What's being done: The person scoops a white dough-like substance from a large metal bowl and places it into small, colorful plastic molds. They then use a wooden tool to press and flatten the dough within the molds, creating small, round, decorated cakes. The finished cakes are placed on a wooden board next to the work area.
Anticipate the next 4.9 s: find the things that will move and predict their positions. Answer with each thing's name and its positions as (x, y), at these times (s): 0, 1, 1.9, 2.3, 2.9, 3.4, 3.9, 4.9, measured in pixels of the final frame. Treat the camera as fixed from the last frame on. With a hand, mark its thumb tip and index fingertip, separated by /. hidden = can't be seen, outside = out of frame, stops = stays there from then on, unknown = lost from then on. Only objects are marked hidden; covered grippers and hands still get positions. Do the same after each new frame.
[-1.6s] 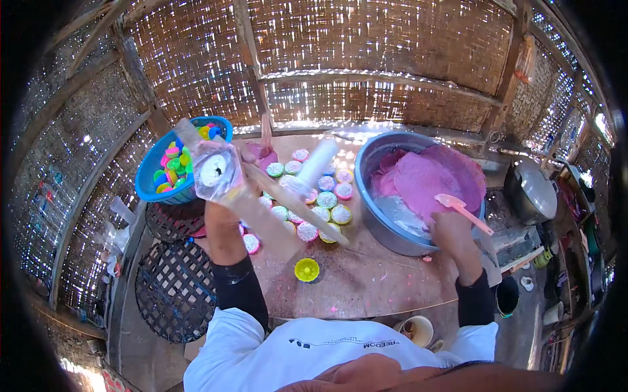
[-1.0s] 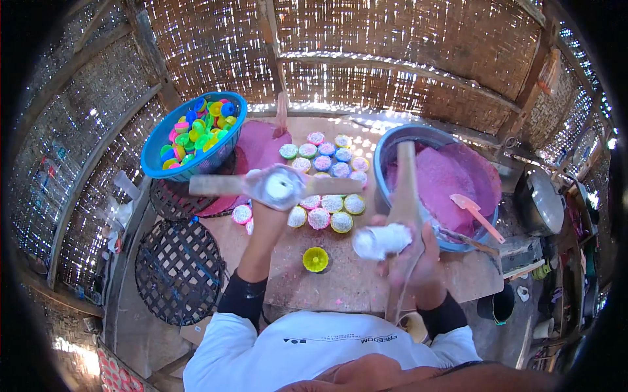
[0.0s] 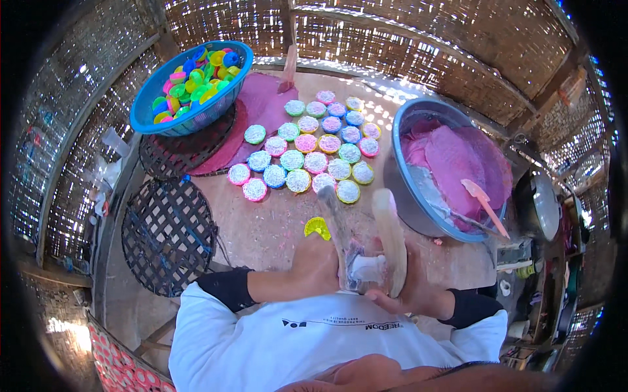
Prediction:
wooden press barrel with handles and brass nozzle: (345, 257) (330, 215) (329, 214) (326, 208) (331, 212) (331, 217) (314, 217) (346, 213)
wooden plunger with long handle: (392, 260) (356, 196) (350, 197) (352, 190) (359, 192) (354, 204) (332, 204) (374, 202)
left hand: (353, 273)/(349, 254) (244, 143)/(268, 127) (259, 143)/(270, 148) (243, 130)/(277, 110) (256, 139)/(279, 134) (271, 149)/(279, 158) (255, 147)/(263, 158) (303, 191)/(315, 184)
right hand: (370, 295)/(391, 229) (396, 221)/(388, 230) (383, 225)/(392, 235) (399, 230)/(389, 225) (409, 216)/(398, 231) (390, 230)/(391, 238) (367, 227)/(375, 242) (392, 233)/(386, 239)

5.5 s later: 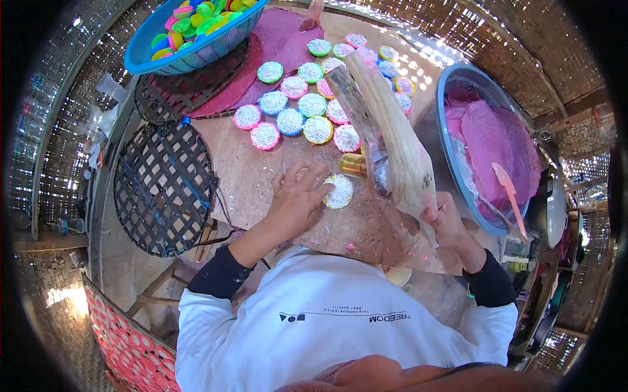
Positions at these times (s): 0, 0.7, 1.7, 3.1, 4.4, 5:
wooden press barrel with handles and brass nozzle: (378, 169) (355, 173) (214, 171) (203, 166) (214, 157) (210, 158)
wooden plunger with long handle: (409, 171) (386, 173) (198, 139) (192, 138) (205, 128) (202, 130)
left hand: (320, 204)/(327, 190) (336, 185)/(337, 147) (232, 158)/(208, 141) (228, 160)/(209, 138) (235, 156)/(218, 132) (233, 158)/(218, 134)
right hand: (426, 212)/(410, 214) (405, 217)/(393, 216) (352, 182)/(350, 176) (335, 183)/(338, 181) (360, 205)/(354, 189) (363, 211)/(357, 194)

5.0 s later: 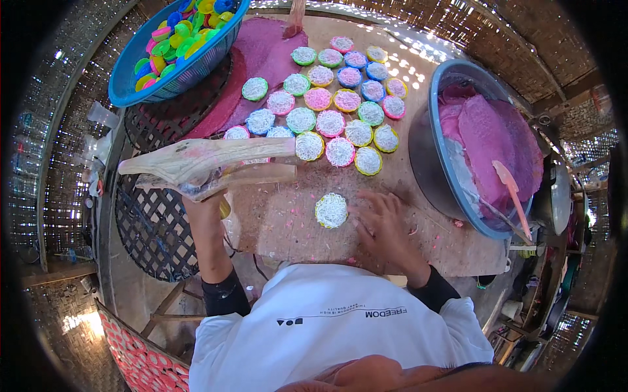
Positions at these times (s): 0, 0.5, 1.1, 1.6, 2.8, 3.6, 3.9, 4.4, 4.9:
wooden press barrel with handles and brass nozzle: (202, 188) (201, 190) (200, 190) (200, 190) (173, 233) (327, 210) (330, 205) (322, 212) (331, 210)
wooden plunger with long handle: (191, 161) (189, 162) (190, 164) (189, 163) (162, 213) (361, 201) (358, 199) (347, 205) (355, 200)
yellow plastic mold: (331, 211) (331, 211) (330, 212) (332, 211) (275, 69) stops
left hand: (225, 186)/(207, 163) (224, 187)/(204, 164) (222, 189)/(205, 167) (222, 191)/(204, 167) (185, 216)/(174, 208) (210, 91)/(253, 81) (257, 109)/(267, 133) (261, 125)/(263, 148) (267, 122)/(268, 147)
right hand: (361, 225)/(354, 208) (357, 215)/(347, 198) (347, 210)/(339, 195) (344, 222)/(333, 189) (278, 78)/(275, 44) (407, 240)/(384, 230) (384, 216)/(381, 226) (366, 228)/(387, 238) (374, 224)/(406, 232)

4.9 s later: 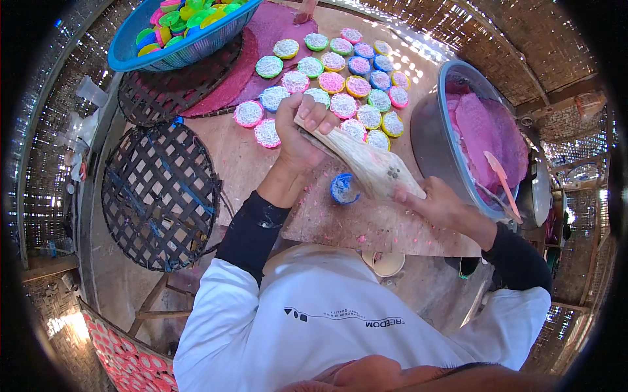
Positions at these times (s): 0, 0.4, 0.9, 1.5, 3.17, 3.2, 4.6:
wooden press barrel with handles and brass nozzle: (357, 182) (350, 190) (368, 185) (375, 157) (201, 189) (201, 189) (206, 185)
wooden plunger with long handle: (381, 172) (367, 177) (390, 182) (397, 164) (204, 162) stops
left hand: (300, 92)/(299, 117) (281, 96)/(281, 121) (333, 110)/(349, 116) (341, 199)/(335, 171) (231, 167)/(217, 154) (232, 167)/(217, 154) (233, 169)/(209, 153)
right hand: (396, 197)/(416, 209) (382, 201)/(407, 212) (401, 208)/(405, 210) (407, 190)/(397, 197) (351, 174)/(344, 178) (352, 173)/(345, 176) (361, 177)/(358, 174)

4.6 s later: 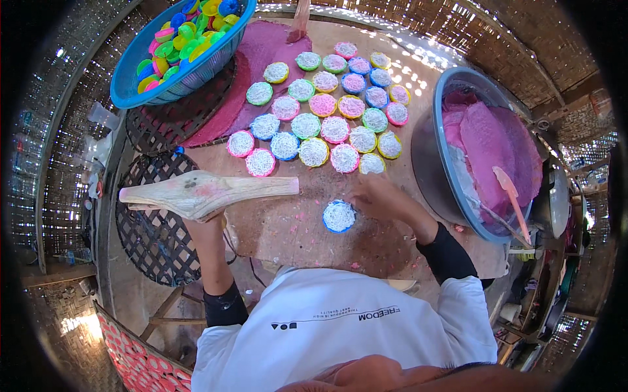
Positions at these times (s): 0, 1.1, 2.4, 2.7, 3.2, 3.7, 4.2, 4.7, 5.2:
right hand: (356, 202)/(353, 199) (340, 201)/(345, 199) (349, 206)/(335, 204) (365, 202)/(351, 196) (365, 209)/(352, 200) (370, 214)/(360, 207) (369, 219)/(359, 214) (364, 223)/(353, 218) (348, 232)/(333, 200)

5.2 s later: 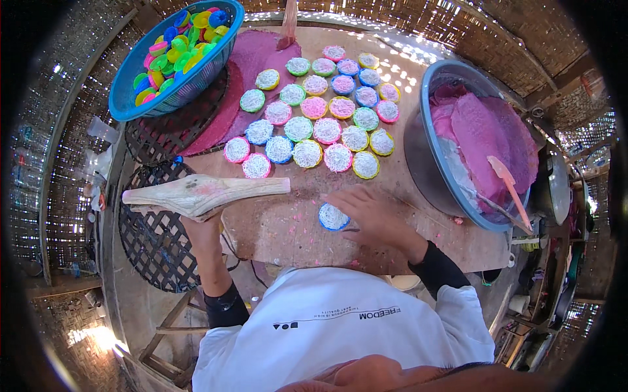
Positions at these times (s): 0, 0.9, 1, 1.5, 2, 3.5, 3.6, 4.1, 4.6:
wooden press barrel with handles and brass nozzle: (200, 217) (194, 250) (196, 248) (223, 221) (302, 189) (323, 207) (292, 217) (394, 160) (453, 142)
wooden plunger with long handle: (197, 194) (189, 230) (191, 228) (226, 197) (361, 223) (375, 96) (359, 97) (400, 93) (429, 74)
blue plastic mold: (334, 216) (283, 52) stops
long metal dough knife: (501, 211) (501, 211) (501, 211) (501, 211) (501, 211) (481, 147) (486, 153) (520, 198) (555, 191)
left hand: (224, 202)/(206, 188) (204, 225)/(181, 215) (207, 224)/(183, 213) (235, 204)/(251, 170) (300, 214)/(316, 184) (339, 115)/(305, 111) (302, 119)/(286, 112) (401, 100)/(376, 98) (454, 148)/(462, 121)
right hand: (346, 230)/(328, 199) (283, 62)/(285, 38) (285, 55)/(289, 35) (282, 181)/(283, 157) (346, 172)/(371, 159) (462, 167)/(462, 164) (466, 174)/(465, 171) (501, 197)/(496, 190) (515, 181)/(507, 166)

